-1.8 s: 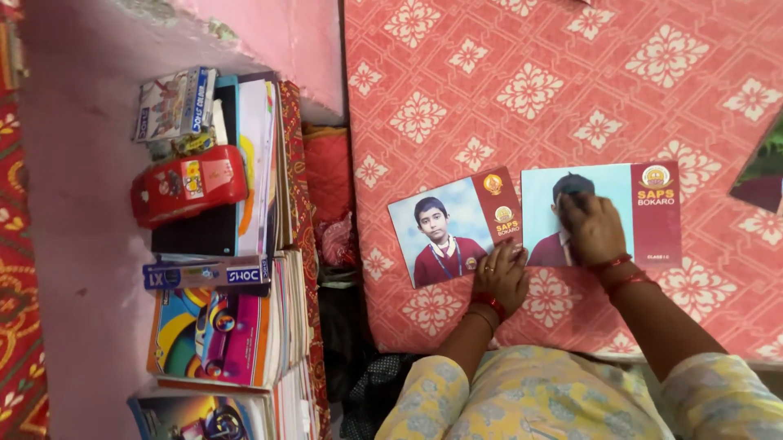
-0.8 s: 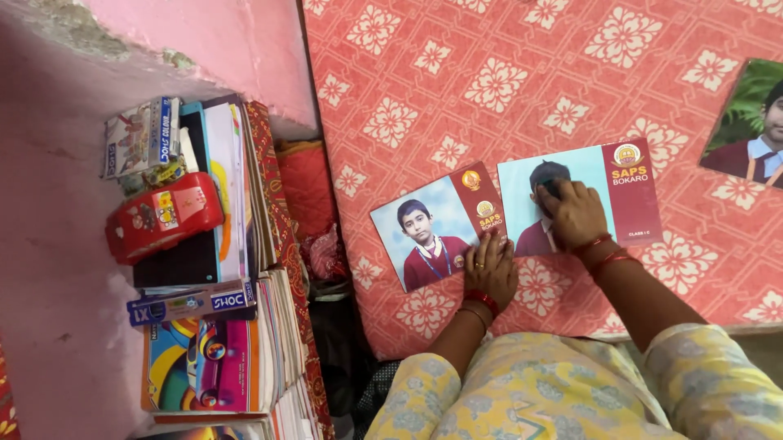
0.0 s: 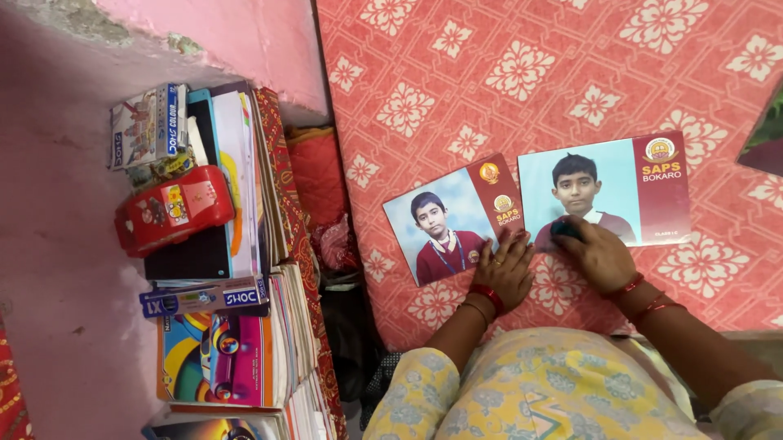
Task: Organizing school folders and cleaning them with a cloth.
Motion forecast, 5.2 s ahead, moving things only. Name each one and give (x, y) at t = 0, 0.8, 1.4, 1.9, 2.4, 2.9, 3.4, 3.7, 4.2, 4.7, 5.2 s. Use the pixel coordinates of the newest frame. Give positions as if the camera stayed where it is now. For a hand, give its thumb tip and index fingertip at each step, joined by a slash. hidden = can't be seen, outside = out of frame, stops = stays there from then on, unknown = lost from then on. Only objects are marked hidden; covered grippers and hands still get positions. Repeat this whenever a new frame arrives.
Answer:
dark teal cloth: (565, 229) (563, 225) (565, 219) (569, 211) (559, 182) (555, 199) (560, 207) (561, 213) (558, 194) (553, 170) (543, 171)
right hand: (566, 250)/(555, 235) (564, 236)/(550, 221) (565, 226)/(551, 212) (572, 227)/(553, 209) (561, 199)/(540, 177) (560, 217)/(540, 197) (563, 222)/(544, 205) (570, 225)/(547, 209) (564, 209)/(540, 189) (556, 181)/(535, 168) (551, 185)/(526, 169)

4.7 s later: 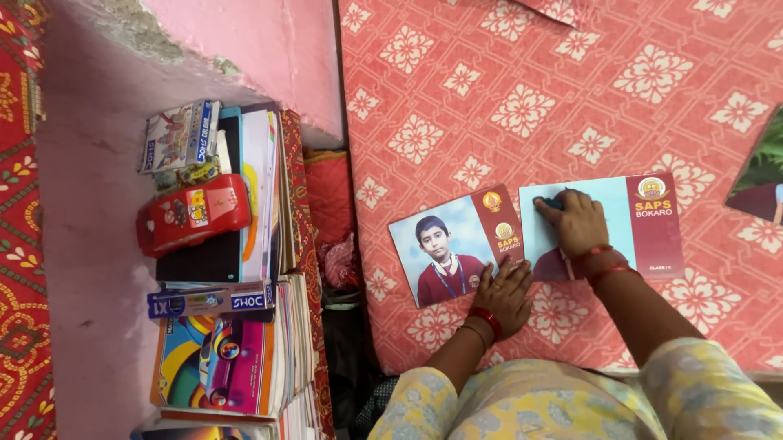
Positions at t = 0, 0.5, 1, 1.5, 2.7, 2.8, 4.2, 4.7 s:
dark teal cloth: (552, 204) (542, 205) (535, 223) (535, 213) (552, 201) (552, 203) (587, 267) (562, 306)
left hand: (529, 303)/(529, 273) (531, 301)/(529, 274) (530, 302)/(529, 274) (531, 300)/(530, 273) (530, 302)/(530, 273) (530, 302)/(530, 273) (584, 285)/(564, 252) (543, 284)/(546, 277)
right hand: (554, 214)/(535, 201) (549, 218)/(526, 201) (543, 234)/(520, 218) (545, 224)/(520, 211) (553, 212)/(535, 200) (552, 218)/(533, 204) (609, 246)/(596, 245) (564, 301)/(566, 283)

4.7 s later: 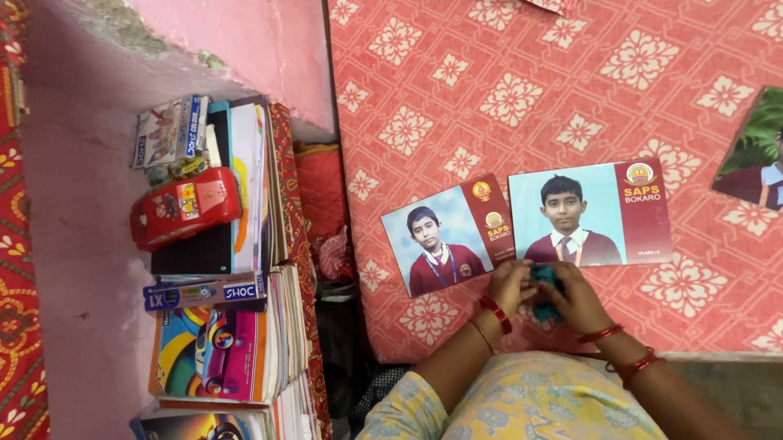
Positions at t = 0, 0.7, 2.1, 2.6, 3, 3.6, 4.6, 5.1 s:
dark teal cloth: (544, 288) (576, 228) (593, 178) (620, 162) (591, 162) (612, 167) (598, 168) (509, 181)
left hand: (527, 267)/(530, 260) (564, 284)/(564, 250) (562, 282)/(564, 250) (564, 283)/(565, 251) (552, 281)/(554, 251) (531, 253)/(508, 210) (532, 257)/(509, 213) (491, 250)/(481, 222)
right hand: (546, 283)/(548, 265) (581, 246)/(579, 222) (600, 197)/(586, 177) (615, 155)/(616, 166) (584, 162)/(593, 174) (611, 180)/(604, 165) (597, 179)/(591, 166) (523, 193)/(504, 182)

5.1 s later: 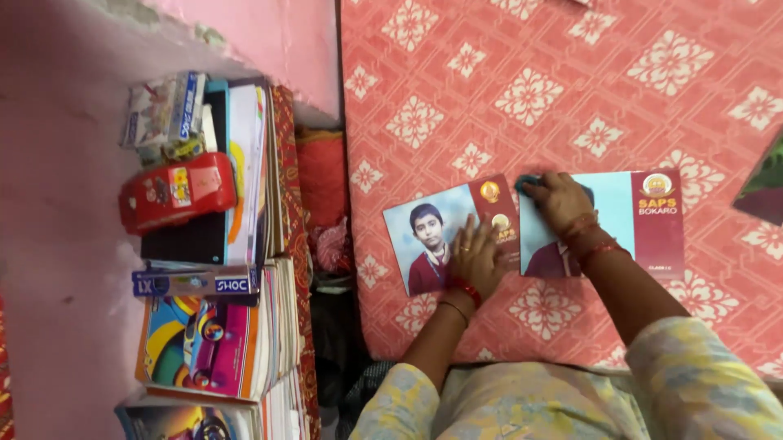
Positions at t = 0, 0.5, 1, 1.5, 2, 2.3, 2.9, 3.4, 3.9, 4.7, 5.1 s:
school portrait photo with turquoise background and maroon strip: (601, 224) (623, 208) (624, 208) (624, 208) (626, 210) (627, 204) (625, 209) (627, 207) (618, 208) (627, 208) (629, 206)
dark teal cloth: (529, 185) (546, 223) (542, 224) (535, 226) (543, 202) (549, 238) (572, 243) (629, 246) (586, 227) (545, 240) (550, 218)
left hand: (504, 255)/(496, 225) (509, 261)/(502, 235) (541, 280)/(535, 249) (539, 280)/(536, 248) (540, 280)/(535, 248) (541, 277)/(535, 244) (543, 278)/(537, 244) (543, 274)/(537, 244) (544, 277)/(534, 243) (525, 277)/(519, 246) (533, 273)/(528, 241)
right hand: (541, 198)/(523, 185) (549, 231)/(540, 220) (548, 228)/(539, 217) (539, 236)/(531, 222) (549, 215)/(545, 202) (561, 245)/(552, 232) (582, 255)/(574, 239) (625, 272)/(635, 243) (593, 235)/(583, 221) (559, 254)/(542, 234) (557, 236)/(542, 221)

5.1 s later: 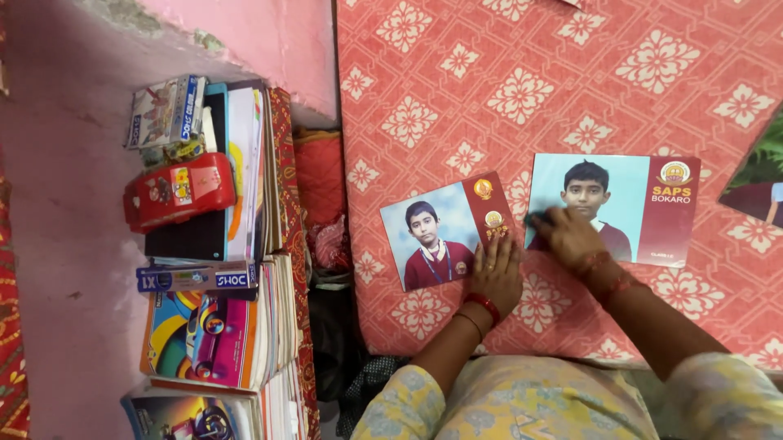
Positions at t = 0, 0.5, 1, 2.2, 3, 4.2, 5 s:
school portrait photo with turquoise background and maroon strip: (613, 208) (612, 205) (612, 205) (612, 205) (612, 205) (627, 205) (565, 137)
dark teal cloth: (537, 220) (534, 237) (536, 247) (557, 232) (587, 169) (638, 160) (498, 195)
left hand: (519, 274)/(515, 243) (517, 226)/(530, 200) (514, 220)/(532, 202) (541, 222)/(538, 193) (564, 224)/(542, 173) (553, 179)/(553, 165) (463, 169)/(454, 152)
right hand: (544, 237)/(529, 222) (542, 251)/(525, 231) (548, 265)/(532, 242) (567, 247)/(554, 224) (586, 191)/(583, 160) (643, 179)/(640, 146) (509, 208)/(504, 179)

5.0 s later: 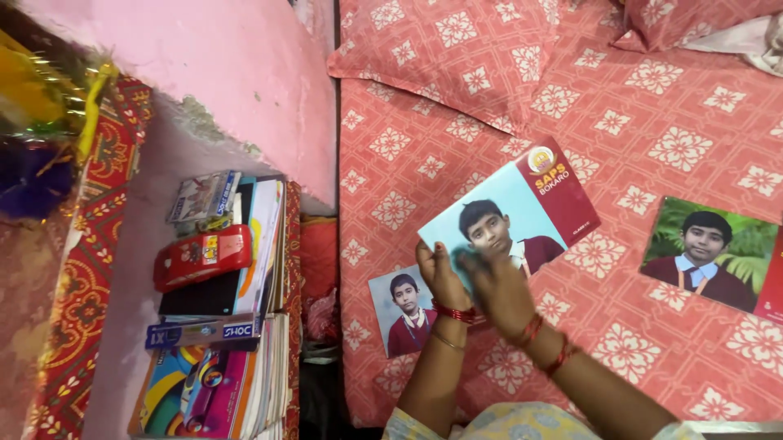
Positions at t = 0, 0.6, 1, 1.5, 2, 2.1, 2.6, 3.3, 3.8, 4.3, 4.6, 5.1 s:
school portrait photo with turquoise background and maroon strip: (510, 220) (476, 207) (472, 211) (451, 201) (473, 233) (486, 237) (492, 252) (474, 252) (494, 273) (472, 261) (475, 244) (439, 220)
dark teal cloth: (465, 259) (487, 275) (582, 181) (470, 284) (529, 192) (520, 179) (534, 182) (545, 188) (514, 216) (542, 179) (481, 203) (499, 242)
left hand: (438, 244)/(431, 232) (400, 243)/(401, 236) (396, 249)/(398, 242) (397, 246)/(404, 233) (403, 255)/(399, 240) (417, 259)/(421, 247) (428, 274)/(437, 266) (397, 271)/(405, 270) (449, 287)/(451, 260) (428, 257)/(442, 251) (433, 246)/(440, 237) (391, 242)/(403, 228)
right hand: (474, 269)/(469, 247) (497, 288)/(477, 267) (589, 189)/(593, 167) (483, 304)/(462, 284) (537, 208)/(535, 179) (522, 202)/(520, 174) (536, 202)/(530, 177) (548, 188)/(543, 170) (514, 224)/(507, 211) (550, 194)/(548, 180) (481, 221)/(482, 201) (500, 253)/(493, 240)

